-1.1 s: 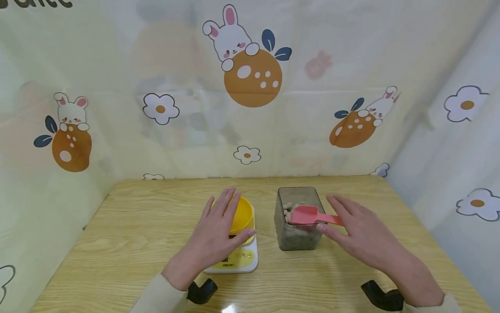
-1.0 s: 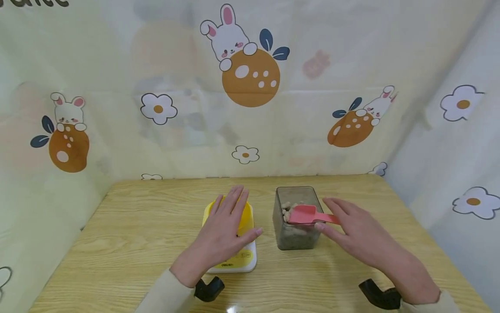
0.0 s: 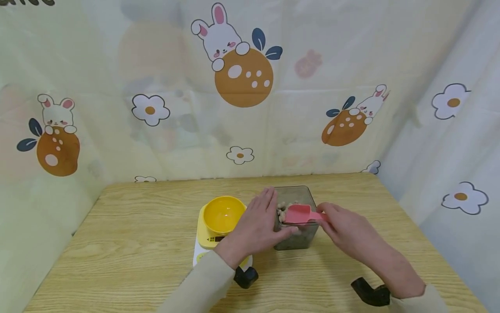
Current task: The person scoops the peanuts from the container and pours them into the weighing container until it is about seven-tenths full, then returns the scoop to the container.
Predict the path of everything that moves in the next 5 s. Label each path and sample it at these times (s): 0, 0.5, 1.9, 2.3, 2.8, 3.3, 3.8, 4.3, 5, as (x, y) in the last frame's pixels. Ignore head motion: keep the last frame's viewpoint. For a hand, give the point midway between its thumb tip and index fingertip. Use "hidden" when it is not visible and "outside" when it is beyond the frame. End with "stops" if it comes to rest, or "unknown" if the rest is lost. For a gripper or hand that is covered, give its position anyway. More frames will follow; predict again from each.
right hand: (322, 216) (323, 211) (319, 214) (318, 217) (318, 214) (313, 210) stops

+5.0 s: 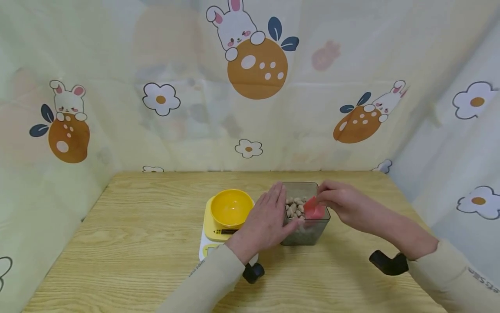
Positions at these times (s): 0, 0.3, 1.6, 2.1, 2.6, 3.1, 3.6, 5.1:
pink plastic scoop: (312, 209) (311, 209) hidden (304, 209) (301, 205) (304, 203) (307, 202) (284, 192)
scoopful of peanuts: hidden hidden hidden hidden (294, 205) (296, 202) (298, 200) (271, 189)

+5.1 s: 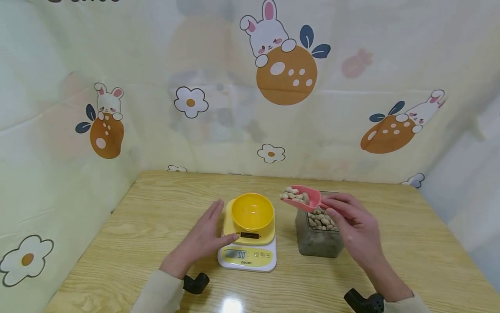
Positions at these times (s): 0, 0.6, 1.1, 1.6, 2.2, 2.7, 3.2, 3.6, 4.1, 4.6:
pink plastic scoop: (308, 199) (288, 201) (279, 202) (277, 203) (270, 204) (268, 203) (266, 207) (265, 209) (270, 206) (276, 205)
scoopful of peanuts: (295, 196) (276, 200) (268, 201) (266, 204) (260, 206) (249, 218) stops
right hand: (330, 205) (311, 205) (299, 203) (294, 203) (286, 203) (283, 203) (280, 208) (280, 212) (288, 209) (295, 206)

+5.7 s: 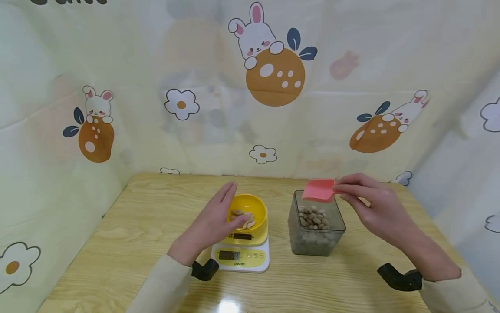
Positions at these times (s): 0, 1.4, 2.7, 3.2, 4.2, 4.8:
pink plastic scoop: (323, 190) (328, 209) (323, 214) (320, 216) (317, 214) (318, 213)
right hand: (342, 195) (334, 209) stops

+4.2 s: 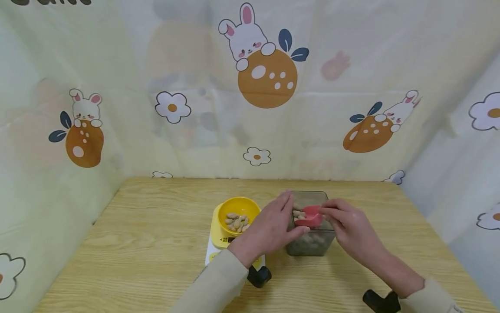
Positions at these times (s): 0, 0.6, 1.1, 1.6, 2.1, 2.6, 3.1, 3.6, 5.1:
pink plastic scoop: (312, 216) (313, 214) (311, 217) (308, 214) (310, 214) (308, 212) (311, 208) (317, 206) (316, 200)
small scoopful of peanuts: hidden hidden hidden hidden (302, 218) (300, 213) (302, 208) (305, 206) (302, 197)
right hand: (327, 213) (328, 214) (323, 218) (319, 213) (325, 214) (322, 210) (327, 208) (335, 209) (341, 206)

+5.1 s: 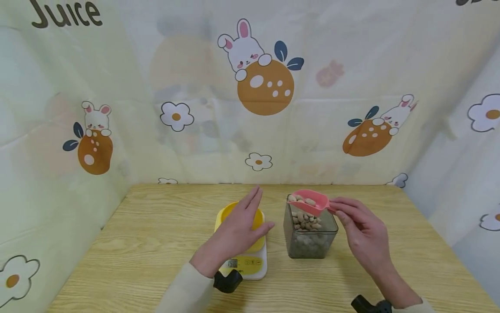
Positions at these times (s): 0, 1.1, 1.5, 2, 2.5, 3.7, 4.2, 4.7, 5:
pink plastic scoop: (315, 203) (276, 201) (265, 206) (260, 208) (261, 209) (282, 203) (317, 195) (319, 219) (317, 218)
small scoopful of peanuts: (302, 200) (264, 201) (255, 207) (250, 213) (239, 222) stops
left hand: (276, 204) (233, 208) (229, 220) (231, 227) (232, 228) (232, 223) (242, 210) (275, 208) (295, 213)
right hand: (339, 208) (298, 204) (286, 207) (277, 209) (277, 212) (303, 206) (336, 198) (327, 208) (325, 204)

